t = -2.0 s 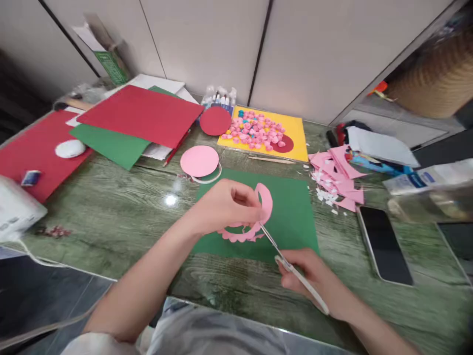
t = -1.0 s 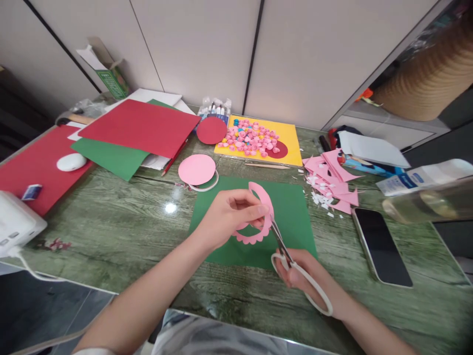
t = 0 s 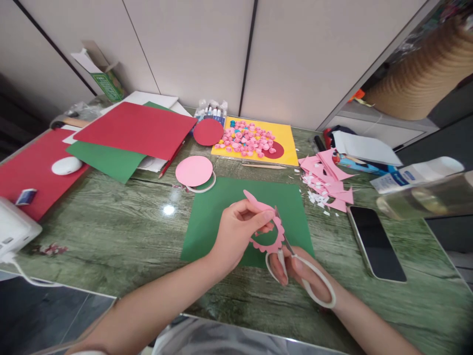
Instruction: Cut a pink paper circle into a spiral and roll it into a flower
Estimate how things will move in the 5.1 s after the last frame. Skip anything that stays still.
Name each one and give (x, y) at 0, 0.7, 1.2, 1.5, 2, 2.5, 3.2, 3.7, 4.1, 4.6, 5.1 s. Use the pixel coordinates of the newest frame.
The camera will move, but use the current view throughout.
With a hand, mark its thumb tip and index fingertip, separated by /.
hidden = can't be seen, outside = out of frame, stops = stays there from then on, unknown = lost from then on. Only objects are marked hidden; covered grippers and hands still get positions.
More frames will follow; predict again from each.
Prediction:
pink paper spiral with scalloped edge: (266, 223) (266, 227) (265, 222) (265, 223) (266, 226) (264, 224) (256, 213) (252, 214) (251, 216) (249, 221) (246, 225)
white-handled scissors: (289, 254) (290, 255) (288, 256) (286, 256) (286, 256) (284, 257) (283, 257) (281, 260) (281, 261) (279, 263) (279, 267)
left hand: (275, 214)/(268, 219) (275, 218)/(273, 222) (270, 214)/(266, 221) (269, 213)/(264, 220) (269, 214)/(266, 221) (268, 212)/(264, 221) (261, 204)/(257, 212) (261, 209)/(255, 214) (259, 214)/(254, 219) (259, 218)/(253, 222) (255, 223)/(251, 226)
right hand: (293, 260)/(285, 280) (290, 259)/(284, 277) (288, 264)/(286, 279) (285, 261)/(285, 279) (282, 262)/(283, 278) (280, 263)/(285, 279) (276, 265)/(286, 279) (273, 269)/(289, 278) (272, 272)/(289, 281) (270, 275)/(290, 282) (268, 279)/(288, 284)

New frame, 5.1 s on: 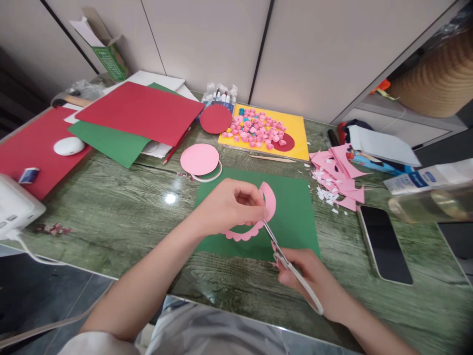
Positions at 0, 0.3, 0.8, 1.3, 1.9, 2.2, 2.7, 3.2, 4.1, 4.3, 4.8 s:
pink paper spiral with scalloped edge: (256, 217) (256, 217) (272, 210) (276, 218) (277, 219) (271, 220) (272, 221) (276, 222) (276, 220) (270, 219) (266, 218)
white-handled scissors: (285, 261) (286, 262) (296, 253) (299, 251) (298, 251) (299, 251) stops
left hand: (265, 215)/(261, 219) (266, 215)/(260, 220) (281, 203)/(276, 206) (287, 205)/(279, 210) (282, 207)/(273, 218) (277, 202)/(272, 183) (277, 198)/(271, 208) (280, 203)/(271, 213) (279, 203)/(272, 212) (275, 198)/(266, 208) (273, 193)/(261, 204)
right hand: (274, 273)/(293, 279) (276, 274)/(294, 279) (296, 262)/(296, 276) (300, 256)/(294, 274) (300, 255)/(294, 273) (298, 258)/(294, 270) (303, 257)/(295, 273) (302, 253)/(296, 270) (298, 252)/(297, 269) (300, 254)/(299, 269) (299, 257)/(301, 268)

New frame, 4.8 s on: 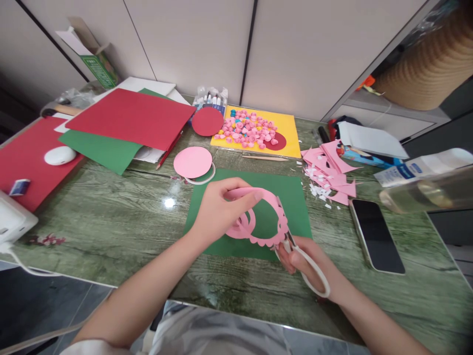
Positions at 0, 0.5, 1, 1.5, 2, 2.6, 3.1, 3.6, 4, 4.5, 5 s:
pink paper spiral with scalloped edge: (256, 217) (244, 220) (239, 225) (234, 234) (234, 234) (237, 230) (237, 235) (236, 236) (236, 236) (242, 227) (267, 226)
white-handled scissors: (294, 247) (296, 250) (298, 255) (297, 257) (297, 257) (296, 256) (297, 259) (297, 261) (297, 261) (301, 255) (302, 248)
left hand: (261, 193)/(251, 204) (258, 200)/(246, 208) (257, 212)/(246, 216) (251, 219)/(240, 224) (250, 219)/(240, 223) (256, 217)/(246, 222) (254, 221)/(245, 226) (253, 226)/(244, 230) (253, 225)/(243, 230) (262, 212)/(253, 216) (271, 202)/(261, 211)
right hand: (289, 253)/(294, 264) (294, 265)/(304, 268) (295, 277)/(313, 274) (290, 279)/(310, 277) (289, 280)/(311, 279) (291, 277)/(302, 275) (292, 279)/(307, 279) (289, 282)/(309, 281) (289, 280)/(310, 279) (301, 276)/(309, 273) (313, 260)/(295, 271)

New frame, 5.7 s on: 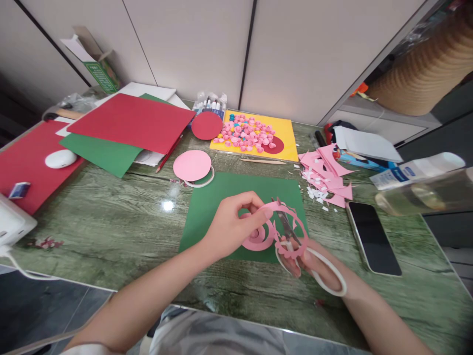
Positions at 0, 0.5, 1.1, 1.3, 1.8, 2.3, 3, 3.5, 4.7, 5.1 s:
pink paper spiral with scalloped edge: (271, 230) (269, 229) (267, 229) (265, 230) (260, 228) (253, 230) (247, 231) (246, 230) (230, 239) (231, 242)
white-handled scissors: (298, 247) (298, 246) (298, 247) (297, 246) (298, 247) (298, 249) (298, 250) (298, 251) (296, 262) (296, 264)
left hand: (274, 210)/(263, 220) (271, 208)/(259, 218) (270, 208)/(259, 217) (270, 207)/(258, 217) (266, 206)/(255, 216) (263, 209)/(253, 217) (261, 210)/(251, 218) (260, 211)/(250, 219) (245, 223)/(239, 228) (244, 227)/(240, 233)
right hand: (302, 253)/(298, 274) (301, 253)/(299, 271) (296, 253)/(298, 271) (297, 253)/(302, 272) (298, 256)/(305, 270) (301, 265)/(309, 271) (300, 269)/(310, 271) (301, 269)/(310, 272) (291, 285)/(313, 283) (290, 287)/(315, 283)

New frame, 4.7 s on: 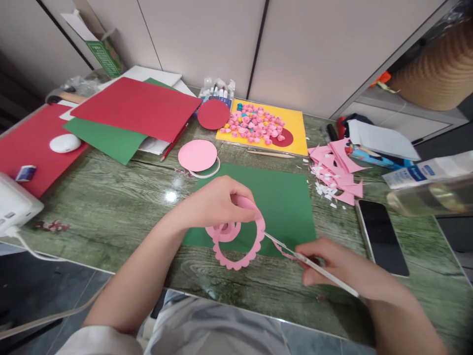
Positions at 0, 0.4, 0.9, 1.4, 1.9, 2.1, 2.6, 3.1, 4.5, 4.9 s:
pink paper spiral with scalloped edge: (236, 231) (237, 233) (238, 229) (239, 229) (240, 224) (253, 217) (267, 223) (262, 214) (278, 229) (273, 227)
white-handled scissors: (302, 257) (302, 259) (302, 258) (302, 258) (303, 253) (309, 250) (309, 243) stops
left hand: (253, 215)/(246, 220) (251, 219)/(246, 225) (252, 217)/(249, 221) (253, 217)/(248, 222) (260, 208)/(252, 214) (269, 199)/(259, 205) (276, 197)/(269, 203) (269, 188)/(264, 195) (279, 200)/(273, 208) (276, 200)/(262, 210)
right hand: (297, 279)/(318, 278) (294, 281)/(321, 278) (296, 279)/(319, 276) (295, 277)/(318, 276) (299, 273)/(317, 271) (313, 267)/(311, 266) (317, 253)/(304, 263) (313, 255)/(305, 267) (318, 250)/(306, 265) (315, 252)/(304, 264)

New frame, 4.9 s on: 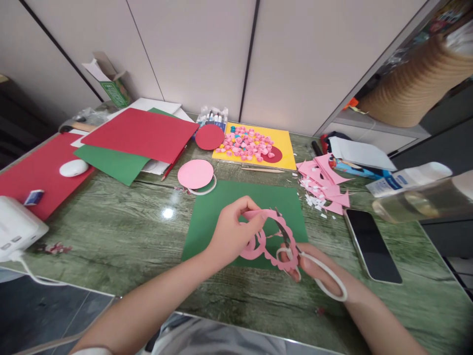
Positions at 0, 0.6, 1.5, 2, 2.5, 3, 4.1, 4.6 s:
pink paper spiral with scalloped edge: (265, 239) (265, 237) (265, 236) (264, 234) (259, 234) (250, 236) (232, 256) (231, 258)
white-handled scissors: (297, 253) (296, 252) (295, 252) (296, 250) (296, 250) (295, 253) (300, 274) (300, 276)
left hand: (266, 214)/(254, 223) (272, 215)/(264, 222) (271, 216)/(264, 221) (267, 215)/(260, 222) (263, 211)/(255, 219) (260, 214)/(250, 222) (248, 245)/(243, 251) (250, 248)/(243, 255)
right hand: (302, 260)/(297, 274) (295, 257)/(297, 270) (291, 259)/(294, 271) (294, 256)/(298, 271) (297, 259)/(300, 271) (299, 266)/(304, 275) (296, 296)/(319, 295) (297, 299)/(316, 299)

